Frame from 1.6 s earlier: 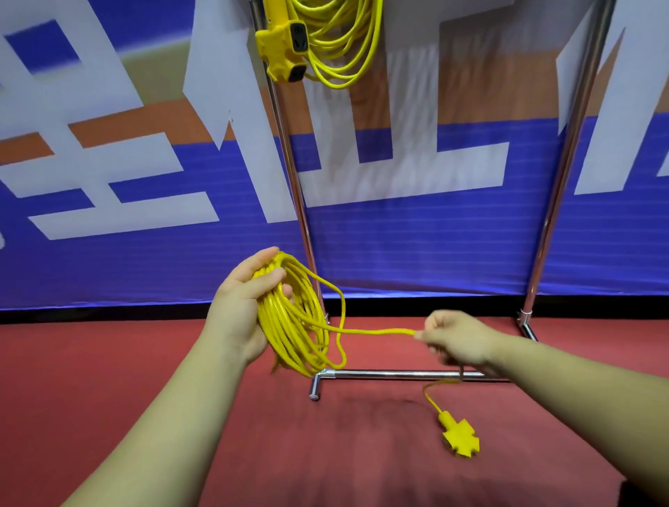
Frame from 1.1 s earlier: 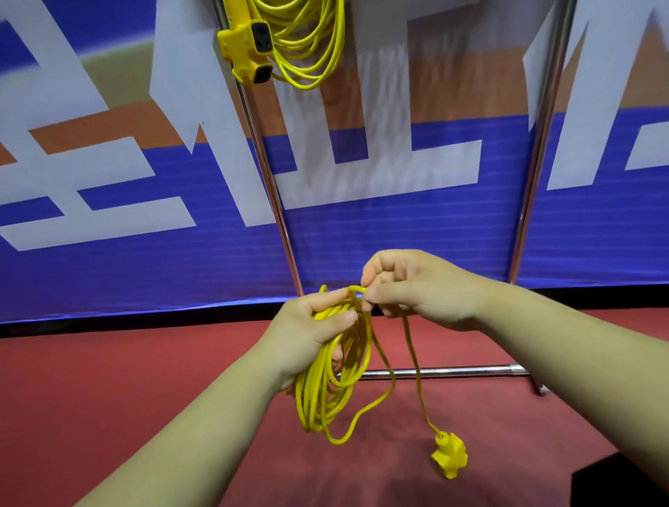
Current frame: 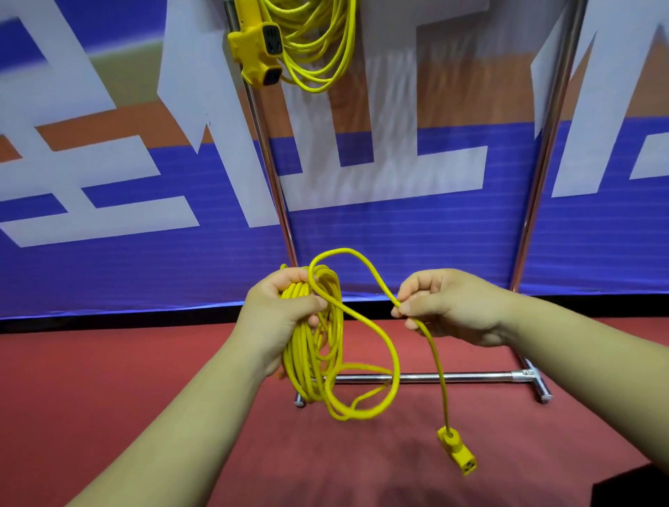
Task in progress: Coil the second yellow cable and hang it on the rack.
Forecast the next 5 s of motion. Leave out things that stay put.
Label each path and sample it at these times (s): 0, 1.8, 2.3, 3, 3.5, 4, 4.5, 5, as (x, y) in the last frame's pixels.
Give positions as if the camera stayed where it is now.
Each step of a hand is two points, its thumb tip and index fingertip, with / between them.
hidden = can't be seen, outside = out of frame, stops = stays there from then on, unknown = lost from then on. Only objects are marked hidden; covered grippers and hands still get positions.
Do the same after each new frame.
yellow extension cable: (317, 340) (280, 313) (276, 340) (336, 338) (305, 338) (341, 338) (327, 300) (283, 300)
left hand: (326, 303)/(325, 282) (255, 262)/(256, 249) (283, 294)/(287, 280) (342, 284)/(347, 294) (303, 292)/(300, 269) (321, 276)/(325, 261) (302, 259)/(289, 243) (257, 257)/(249, 236)
right hand: (398, 312)/(400, 300) (350, 427)/(349, 410) (361, 359)/(366, 361) (413, 333)/(411, 320) (423, 285)/(418, 286) (365, 280)/(359, 280) (354, 314)/(354, 297) (402, 342)/(409, 353)

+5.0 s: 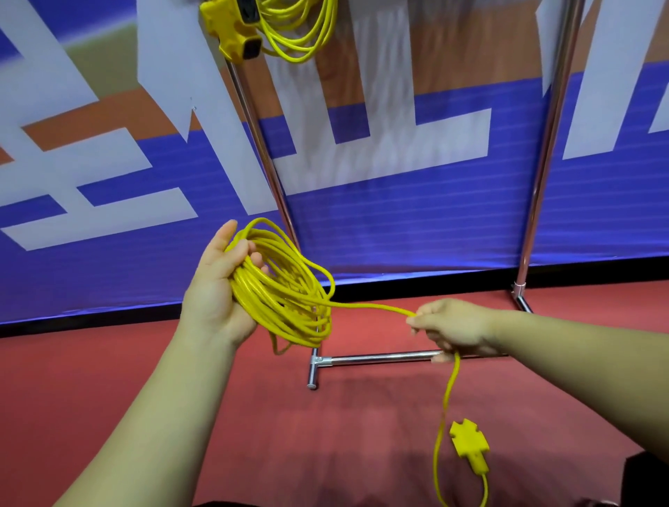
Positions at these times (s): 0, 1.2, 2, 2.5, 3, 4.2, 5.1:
yellow extension cable: (281, 286) (326, 283) (345, 322) (370, 322) (328, 280) (378, 347) (406, 309)
left hand: (249, 245)/(240, 223) (305, 231)/(314, 224) (338, 275)/(335, 250) (358, 260)/(358, 249) (305, 236)/(303, 219) (378, 325)/(374, 301) (341, 296)/(359, 211)
right hand: (408, 322)/(415, 332) (416, 333)/(414, 319) (394, 258)/(386, 258) (370, 287)/(363, 284) (397, 376)/(405, 353) (394, 340)/(369, 222) (416, 266)/(395, 212)

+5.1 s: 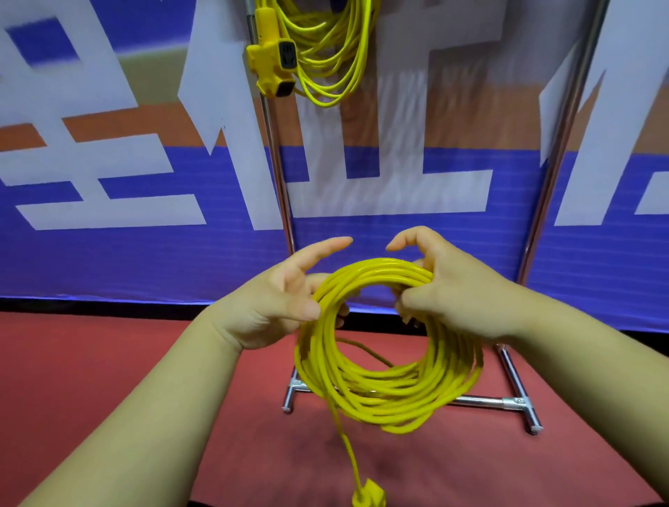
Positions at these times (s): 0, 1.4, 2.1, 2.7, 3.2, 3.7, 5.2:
yellow extension cable: (385, 343) (403, 252) (388, 299) (404, 288) (424, 253) (495, 102) outside
left hand: (327, 322)/(356, 247) (361, 260)/(342, 210) (345, 264)/(356, 198) (379, 278)/(362, 224) (392, 262)/(358, 203) (445, 85)/outside outside
right hand: (400, 305)/(388, 253) (442, 252)/(452, 214) (411, 286)/(420, 214) (428, 240)/(437, 181) (466, 214)/(477, 167) (577, 43)/(572, 39) outside

